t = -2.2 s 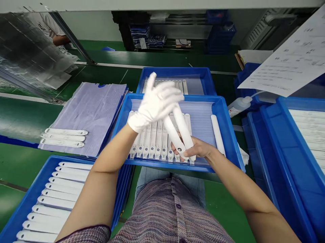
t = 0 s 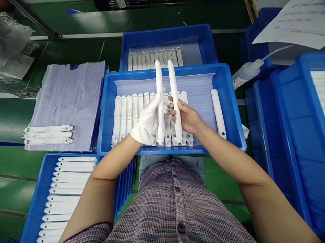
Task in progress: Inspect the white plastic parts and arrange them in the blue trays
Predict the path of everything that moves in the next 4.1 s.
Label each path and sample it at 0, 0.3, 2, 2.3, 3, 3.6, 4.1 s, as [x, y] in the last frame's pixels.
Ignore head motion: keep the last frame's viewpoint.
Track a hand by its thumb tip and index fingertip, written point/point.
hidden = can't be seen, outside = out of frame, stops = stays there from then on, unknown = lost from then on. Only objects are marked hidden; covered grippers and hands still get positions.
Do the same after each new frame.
long white plastic part: [160, 102] [160, 98] hidden hidden hidden [199, 104] [199, 102]
long white plastic part: [175, 101] [178, 95] hidden hidden [232, 104] [225, 100] [231, 100]
right hand: [173, 102]/[170, 98] [176, 98]/[177, 95] unknown

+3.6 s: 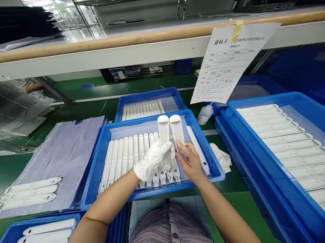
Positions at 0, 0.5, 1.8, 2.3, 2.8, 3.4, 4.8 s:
long white plastic part: [165, 143] [165, 141] [168, 149] [174, 151] [177, 152] [175, 154] [175, 154]
long white plastic part: [179, 138] [182, 138] [197, 99] [186, 141] [187, 151] [180, 151] [180, 151]
long white plastic part: [198, 150] [198, 150] [198, 150] [198, 150] [198, 150] [198, 150] [139, 133]
left hand: [172, 141]/[175, 143] [172, 140]/[173, 153] [176, 151]/[179, 154] unknown
right hand: [177, 154]/[174, 142] [178, 150]/[178, 137] [178, 129]/[183, 118] [182, 135]/[183, 122] [188, 148]/[183, 136] [187, 129]/[184, 128] [151, 154]/[150, 143]

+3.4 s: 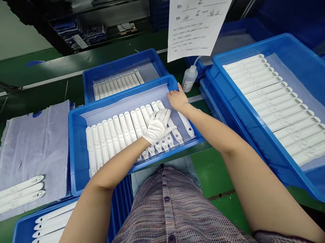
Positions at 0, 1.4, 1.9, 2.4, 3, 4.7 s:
long white plastic part: [185, 122] [103, 115] [71, 153] [87, 131] [85, 136] [174, 110]
right hand: [171, 98]/[168, 98] [132, 132]/[129, 120] [120, 157]/[108, 150] [136, 127]/[133, 120] [134, 134]/[130, 131] [180, 120]/[178, 111]

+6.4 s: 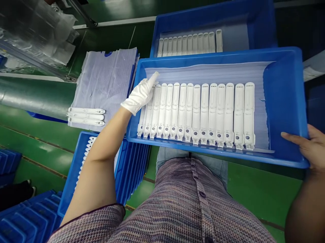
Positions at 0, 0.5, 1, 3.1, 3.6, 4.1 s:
blue plastic tray: hidden [224, 105] [238, 106] [231, 116] [245, 93] [240, 117]
long white plastic part: [219, 41] [219, 41] [219, 41] [219, 41] [241, 51] [281, 72]
left hand: [153, 91]/[158, 75] [163, 87]/[172, 80] [179, 87]/[189, 80] unknown

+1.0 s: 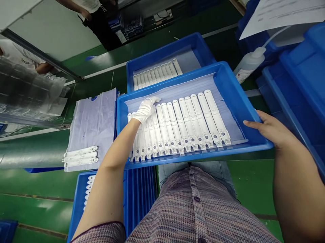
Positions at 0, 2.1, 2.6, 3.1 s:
blue plastic tray: [190, 115] [180, 129] [179, 114] [179, 128]
long white plastic part: [177, 67] [177, 67] [192, 72] [217, 81]
right hand: [240, 122]/[240, 113] [245, 119]/[240, 117] [248, 118]/[240, 115] [245, 120]/[241, 118]

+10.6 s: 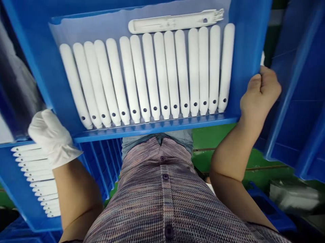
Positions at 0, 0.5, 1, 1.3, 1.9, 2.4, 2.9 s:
blue plastic tray: [147, 64] [140, 68] [148, 61] [166, 58] [144, 66] stops
long white plastic part: [76, 86] [76, 86] [76, 86] [76, 86] outside hidden hidden
long white plastic part: [87, 85] [87, 85] [87, 85] [87, 85] [20, 98] hidden hidden
right hand: [255, 77]/[255, 65] [256, 80]/[255, 68] [218, 45]/[209, 41] [92, 42]/[89, 47] unknown

